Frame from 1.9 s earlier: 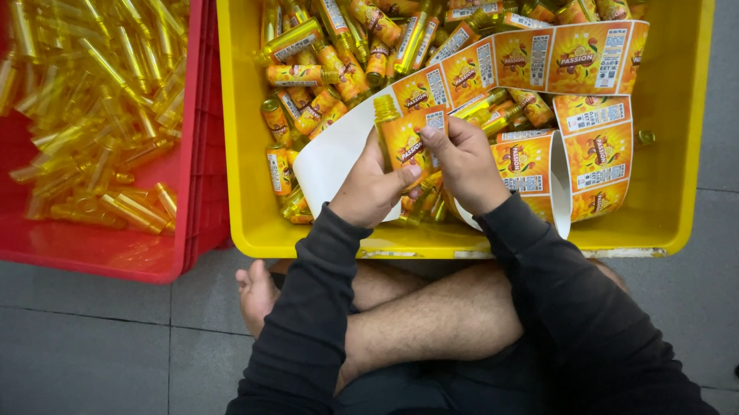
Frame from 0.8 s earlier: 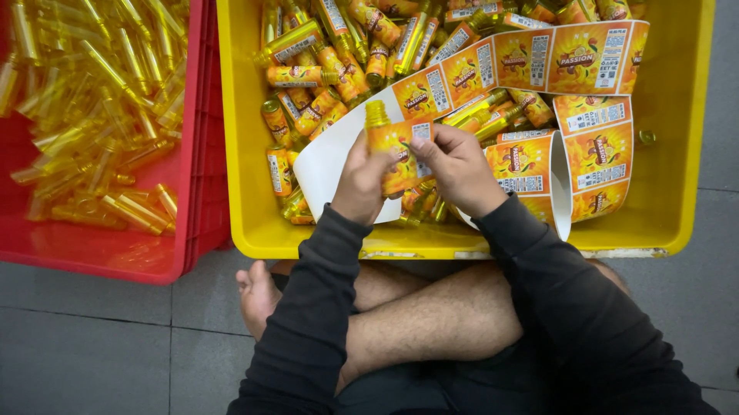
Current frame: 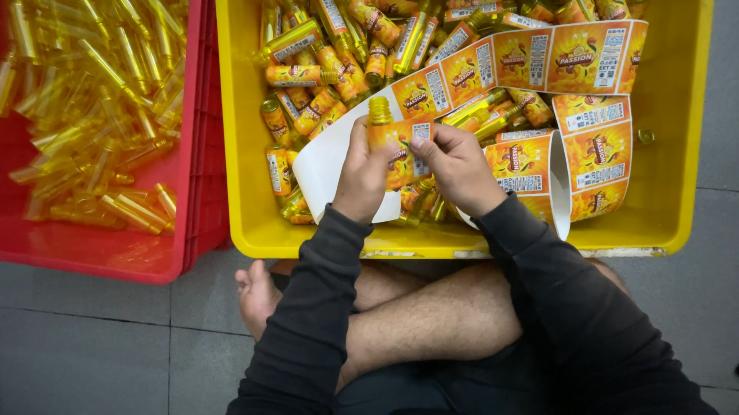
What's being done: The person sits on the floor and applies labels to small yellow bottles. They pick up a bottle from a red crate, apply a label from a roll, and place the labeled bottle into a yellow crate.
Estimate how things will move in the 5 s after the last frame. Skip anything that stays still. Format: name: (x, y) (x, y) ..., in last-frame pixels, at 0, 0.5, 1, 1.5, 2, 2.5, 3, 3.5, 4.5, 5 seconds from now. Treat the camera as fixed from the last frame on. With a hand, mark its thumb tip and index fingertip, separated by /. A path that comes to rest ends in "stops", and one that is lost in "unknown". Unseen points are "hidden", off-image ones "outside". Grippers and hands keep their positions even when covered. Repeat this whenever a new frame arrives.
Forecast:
left hand: (386, 147)/(383, 123) (391, 170)/(387, 124) (389, 149)/(391, 126) (383, 135)/(394, 139) (391, 168)/(398, 138) (403, 179)/(385, 121) (401, 168)/(383, 120) (392, 165)/(387, 120) (386, 160)/(388, 115) (386, 132)/(391, 127)
right hand: (411, 138)/(412, 157) (415, 134)/(416, 154) (405, 144)/(403, 161) (402, 155)/(402, 166) (407, 149)/(407, 162) (417, 137)/(419, 156) (413, 136)/(411, 152) (421, 134)/(418, 151) (409, 141)/(411, 158) (408, 153)/(411, 168)

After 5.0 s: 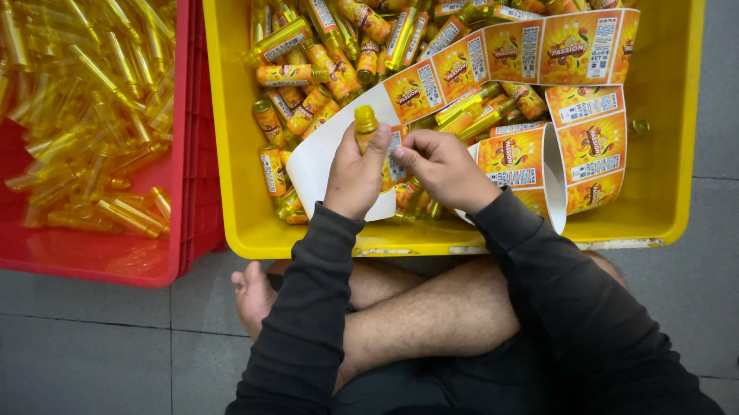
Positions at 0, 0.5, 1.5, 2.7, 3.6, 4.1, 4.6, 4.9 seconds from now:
small yellow bottle: (373, 145) (371, 145) (371, 143) (372, 138) (367, 131) (376, 140) stops
orange printed sticker label: (383, 156) (379, 148) (378, 147) (377, 142) (375, 133) (381, 141) stops
left hand: (375, 132)/(380, 126) (373, 147)/(370, 126) (370, 135)/(373, 118) (378, 147)/(367, 114) (377, 135)/(359, 110) (375, 133)/(354, 128) (369, 133)/(350, 131) (359, 128)/(350, 134)
right hand: (396, 152)/(401, 167) (387, 163)/(394, 167) (387, 166)/(395, 170) (388, 171)/(391, 168) (401, 145)/(406, 146) (404, 136)/(410, 134) stops

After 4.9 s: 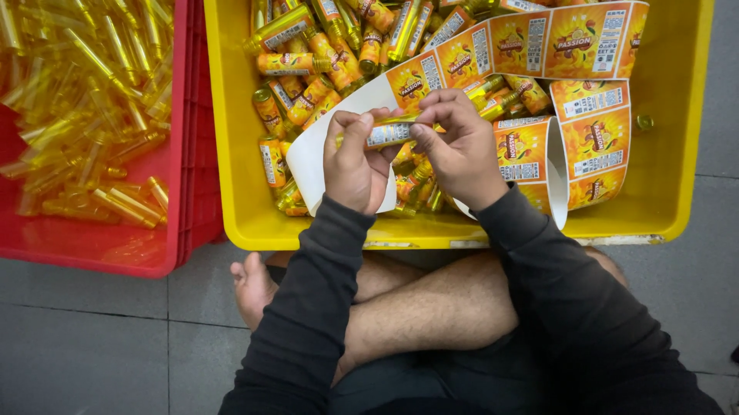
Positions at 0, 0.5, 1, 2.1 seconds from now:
small yellow bottle: (386, 131) (399, 131) (404, 131) (401, 143)
orange printed sticker label: (390, 134) (402, 134) (406, 135) (400, 148)
left hand: (366, 119)/(357, 124) (389, 140)/(375, 131) (393, 130)/(401, 118) (399, 135)/(395, 137)
right hand: (416, 124)/(420, 122) (425, 117)/(429, 111) (427, 117)/(431, 108) (418, 133)/(421, 123)

